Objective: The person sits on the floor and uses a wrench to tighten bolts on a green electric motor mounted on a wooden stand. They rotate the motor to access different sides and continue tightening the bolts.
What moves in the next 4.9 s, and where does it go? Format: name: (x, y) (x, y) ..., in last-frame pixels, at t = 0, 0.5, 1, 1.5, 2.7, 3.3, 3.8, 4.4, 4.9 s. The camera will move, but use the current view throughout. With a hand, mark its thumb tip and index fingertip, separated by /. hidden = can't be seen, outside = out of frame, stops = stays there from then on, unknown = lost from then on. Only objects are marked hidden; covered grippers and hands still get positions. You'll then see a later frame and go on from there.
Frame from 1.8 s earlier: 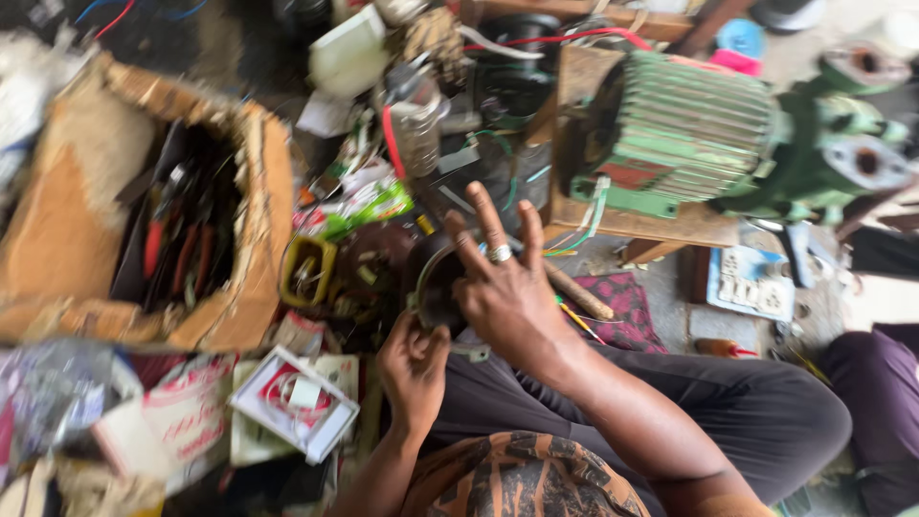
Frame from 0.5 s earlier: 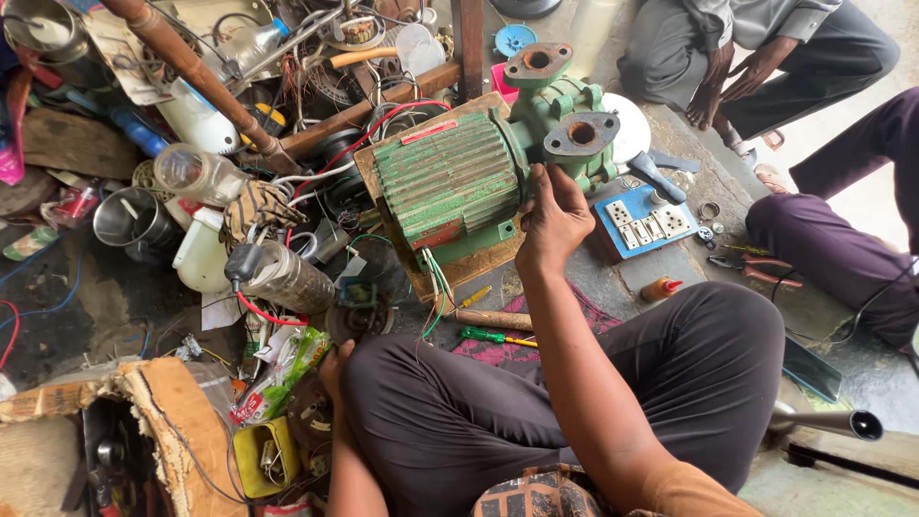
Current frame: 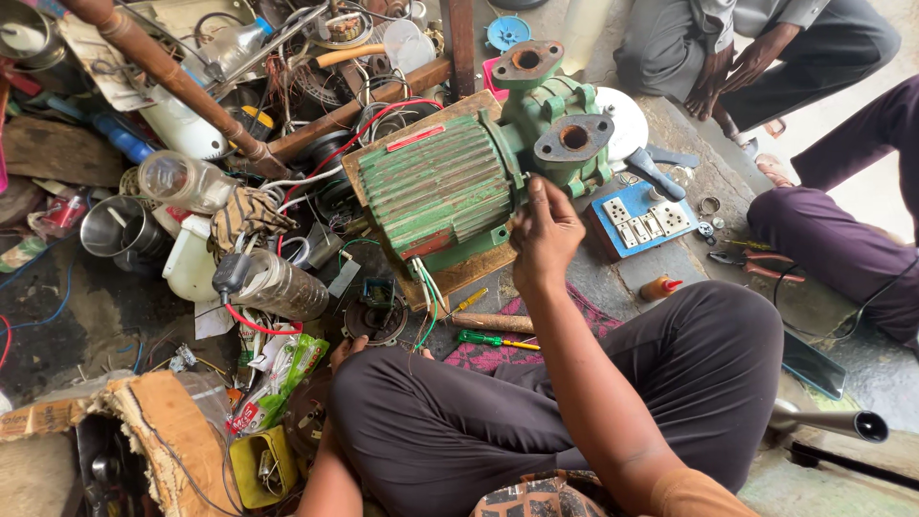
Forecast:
left hand: (363, 333)/(370, 336) (353, 329)/(352, 334) (427, 95)/(423, 71) (493, 107)/(485, 100) (483, 99)/(477, 98) (468, 97)/(475, 96) stops
right hand: (538, 180)/(530, 174) (531, 174)/(528, 193) (522, 167)/(519, 180) (524, 174)/(520, 176) (533, 176)/(521, 170) (525, 168)/(519, 169) (530, 176)/(520, 172) (526, 173)/(519, 168) (527, 165)/(525, 181)

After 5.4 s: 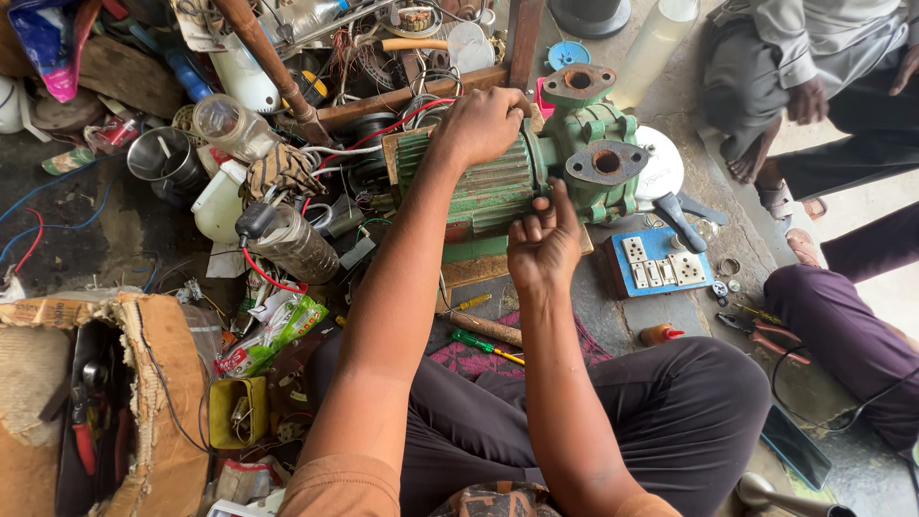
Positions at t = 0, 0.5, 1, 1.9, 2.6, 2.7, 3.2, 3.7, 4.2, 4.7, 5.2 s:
green electric pump motor: (517, 172) (518, 173) (523, 174) (525, 173) (530, 166) (536, 164) (535, 160) (532, 159) (518, 170) (535, 165) (539, 164)
left hand: (514, 112)/(527, 115) (516, 111)/(530, 116) (515, 110)/(528, 113) (517, 110)/(530, 113) (522, 110)/(530, 99) (524, 101)/(533, 97) (302, 176)/(308, 158) (399, 262)/(389, 250) (385, 268)/(377, 260) (376, 270)/(377, 264) (387, 265)/(381, 261)
right hand: (562, 191)/(556, 187) (563, 195)/(557, 201) (559, 198)/(553, 189) (564, 184)/(562, 193) (571, 197)/(568, 202) (570, 199)/(568, 197) (585, 180)/(573, 206) (580, 191)/(572, 208) (567, 189)/(560, 206) (580, 191)/(572, 183) (594, 193)/(575, 211)

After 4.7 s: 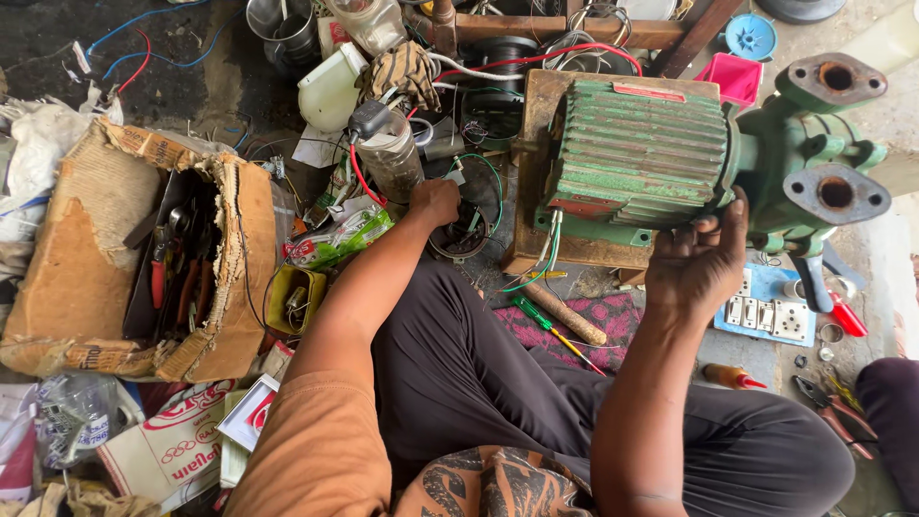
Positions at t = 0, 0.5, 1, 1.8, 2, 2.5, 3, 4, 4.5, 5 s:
green electric pump motor: (696, 161) (699, 161) (681, 161) (669, 160) (669, 160) (669, 160) (669, 160) (669, 160) (679, 160) (637, 156)
small metal bolt: hidden hidden hidden (484, 208) (555, 245) (646, 280) (716, 248) (704, 272) hidden hidden
left hand: (450, 211)/(451, 205) (463, 210)/(458, 204) (460, 219)/(459, 215) (477, 215)/(479, 206) (547, 255)/(544, 235) (637, 291)/(658, 263) (698, 242)/(722, 239) (709, 292)/(692, 282) (673, 127)/(649, 94) (632, 111)/(636, 85)
right hand: (743, 207)/(736, 196) (753, 213)/(721, 227) (726, 208)/(718, 194) (670, 263)/(677, 246) (596, 290)/(612, 252) (646, 291)/(661, 276) (702, 260)/(722, 241) (679, 301)/(711, 268) (885, 109)/(865, 112) (829, 136)/(805, 145)

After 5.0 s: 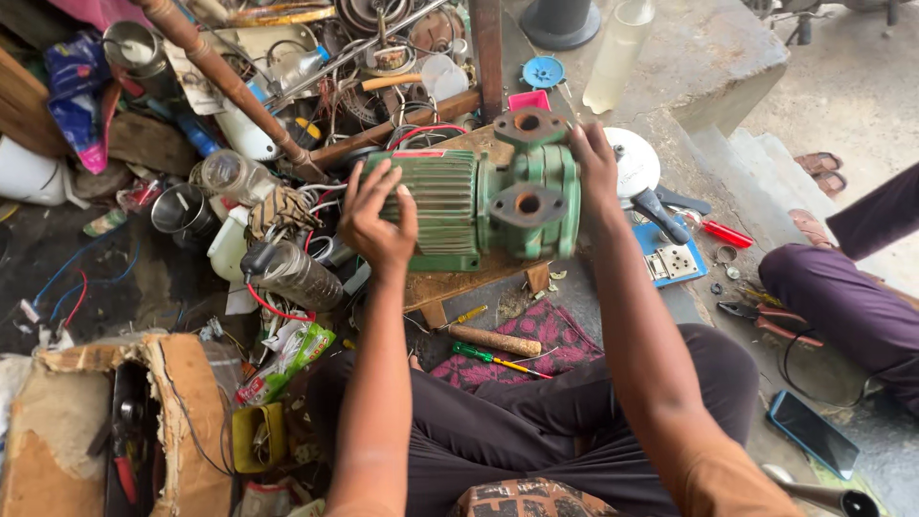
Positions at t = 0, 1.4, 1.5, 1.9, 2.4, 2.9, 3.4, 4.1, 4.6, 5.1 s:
green electric pump motor: (467, 204) (404, 234) (406, 233) (403, 236) (409, 234) stops
left hand: (399, 189)/(396, 170) (387, 112)/(397, 118) (386, 114)/(395, 120) (387, 115)/(394, 121) (388, 117)/(395, 121) (386, 115)/(392, 118) (385, 114)/(392, 117) (380, 121)/(387, 122) stops
right hand: (577, 132)/(570, 143) (476, 276)/(478, 273) (476, 271)/(480, 271) (464, 269)/(473, 265) (479, 270)/(478, 251) (477, 267)/(478, 248) (477, 262)/(479, 245) (474, 257)/(480, 251) (482, 263)/(478, 253) (474, 260)/(477, 248)

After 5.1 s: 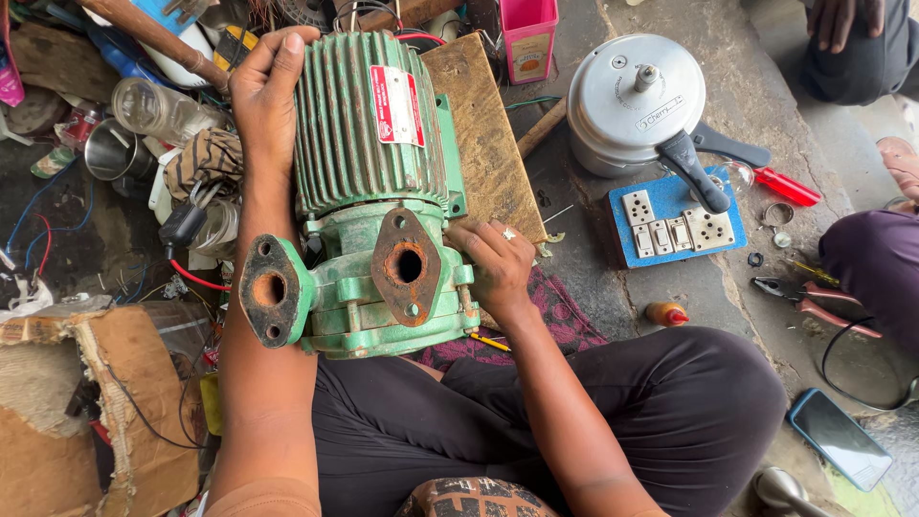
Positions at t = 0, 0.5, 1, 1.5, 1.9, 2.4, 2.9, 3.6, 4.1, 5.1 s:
green electric pump motor: (373, 201) (371, 199) (363, 201) (345, 207) (345, 204) (347, 207) (348, 211) (354, 209) (397, 199) (550, 95)
left hand: (292, 41)/(312, 37) (294, 41)/(313, 35) (296, 43)/(311, 39) (285, 40)/(299, 37) (286, 41)/(301, 36) (284, 43)/(300, 40) (287, 48)/(302, 43) (292, 46)/(304, 41) (304, 65)/(325, 66) (294, 273)/(234, 266)
right hand: (446, 246)/(448, 232) (448, 247)/(453, 236) (446, 241)/(455, 237) (449, 254)/(449, 234) (450, 248)/(453, 233) (447, 250)/(450, 230) (445, 243)/(455, 232) (454, 251)/(453, 234) (448, 393)/(460, 328) (642, 97)/(616, 104)

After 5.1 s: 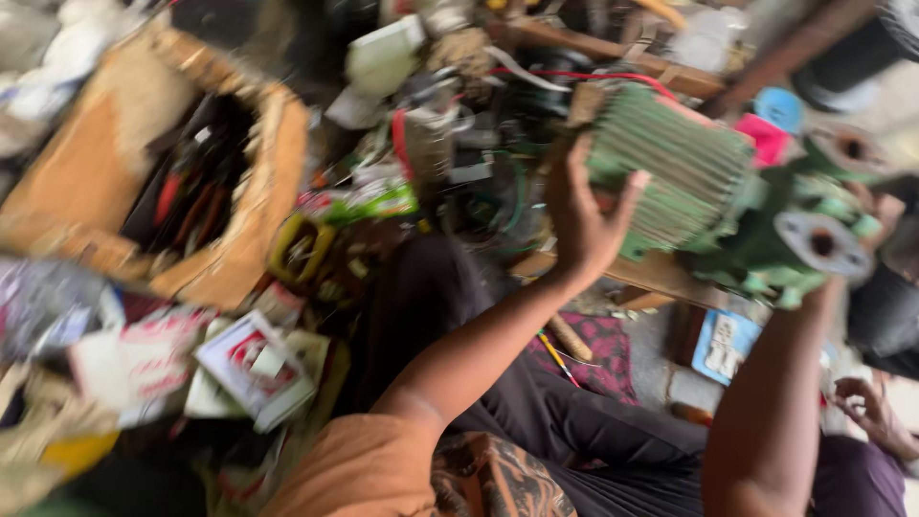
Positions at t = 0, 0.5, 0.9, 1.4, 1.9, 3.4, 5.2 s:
left hand: (646, 177)/(589, 133) (589, 246)/(589, 236) (606, 265)/(611, 258) (600, 286)/(606, 287) (603, 267)/(604, 257) (593, 351)/(594, 361) (305, 189)/(267, 160)
right hand: (824, 247)/(797, 238) (683, 342)/(676, 347) (603, 311)/(606, 324) (568, 292)/(572, 294) (571, 301)/(573, 291) (589, 340)/(596, 326) unknown

